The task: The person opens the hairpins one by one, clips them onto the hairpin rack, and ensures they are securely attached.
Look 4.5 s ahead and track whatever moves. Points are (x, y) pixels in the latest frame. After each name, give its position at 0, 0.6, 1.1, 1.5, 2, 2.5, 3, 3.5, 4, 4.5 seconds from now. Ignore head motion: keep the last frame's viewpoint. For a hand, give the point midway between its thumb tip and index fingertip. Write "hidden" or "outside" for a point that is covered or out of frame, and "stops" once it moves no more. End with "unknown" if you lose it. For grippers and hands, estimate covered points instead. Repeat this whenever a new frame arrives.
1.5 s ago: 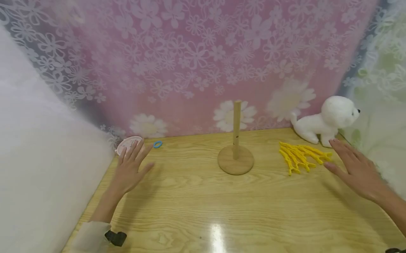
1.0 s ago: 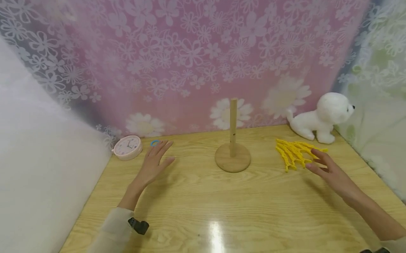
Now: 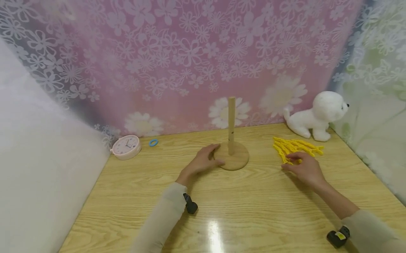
yellow hairpin: (282, 155) (275, 155) (268, 159) (267, 161) (258, 153) (250, 148) (238, 150) (234, 150) stops
right hand: (287, 162) (284, 164) (278, 165) (279, 163) (273, 154) (263, 149) (252, 149) (248, 149) stops

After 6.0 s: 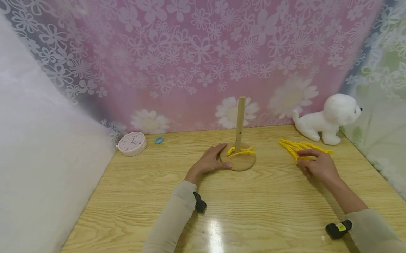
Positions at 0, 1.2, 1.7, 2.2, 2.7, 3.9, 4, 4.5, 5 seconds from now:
yellow hairpin: (292, 152) (278, 153) (279, 152) (269, 146) (258, 144) (241, 147) stops
right hand: (300, 157) (290, 160) (294, 152) (283, 148) (270, 145) (255, 146) (255, 146) (255, 145) (260, 145)

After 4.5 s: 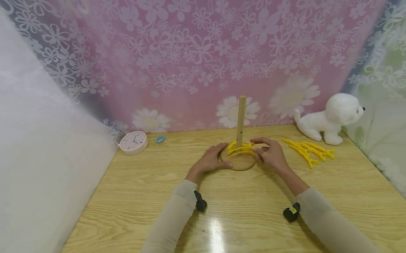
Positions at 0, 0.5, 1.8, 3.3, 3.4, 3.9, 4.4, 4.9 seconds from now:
yellow hairpin: (302, 153) (302, 153) (302, 153) (292, 154) (290, 153) (274, 141) (259, 137) (246, 139)
right hand: (256, 145) (261, 145) (313, 157) (309, 155) (307, 153) (292, 142) (275, 138) (263, 139)

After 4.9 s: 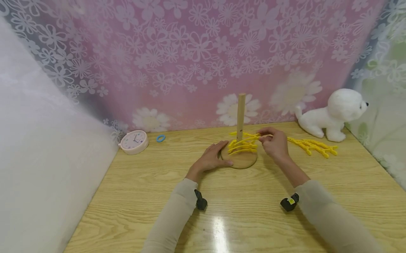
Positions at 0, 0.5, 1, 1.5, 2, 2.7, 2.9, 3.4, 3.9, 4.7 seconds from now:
yellow hairpin: (300, 144) (300, 144) (300, 144) (300, 144) (300, 144) (300, 144) (300, 144) (300, 144) (297, 143) (289, 144)
right hand: (264, 137) (259, 138) (257, 139) (258, 137) (259, 136) (284, 139) (295, 141) (312, 148) (313, 148) (304, 151)

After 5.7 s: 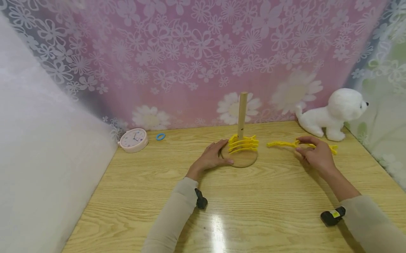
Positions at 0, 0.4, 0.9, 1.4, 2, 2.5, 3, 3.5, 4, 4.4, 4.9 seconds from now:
yellow hairpin: (284, 144) (282, 134) (266, 131) (253, 132) (244, 133) stops
right hand: (300, 143) (298, 136) (283, 133) (268, 132) (261, 132) (258, 133) (259, 134) (260, 134) (268, 137) (282, 141) (309, 144)

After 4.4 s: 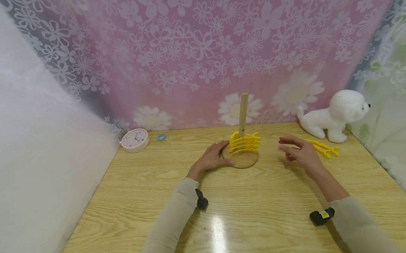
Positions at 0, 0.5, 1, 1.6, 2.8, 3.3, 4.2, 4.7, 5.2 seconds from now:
yellow hairpin: (317, 148) (317, 148) (317, 148) (315, 147) (304, 147) (301, 148) (282, 130) (266, 127) (256, 128)
right hand: (283, 142) (310, 145) (329, 149) (327, 151) (317, 152) (316, 148) (299, 131) (284, 128) (272, 129)

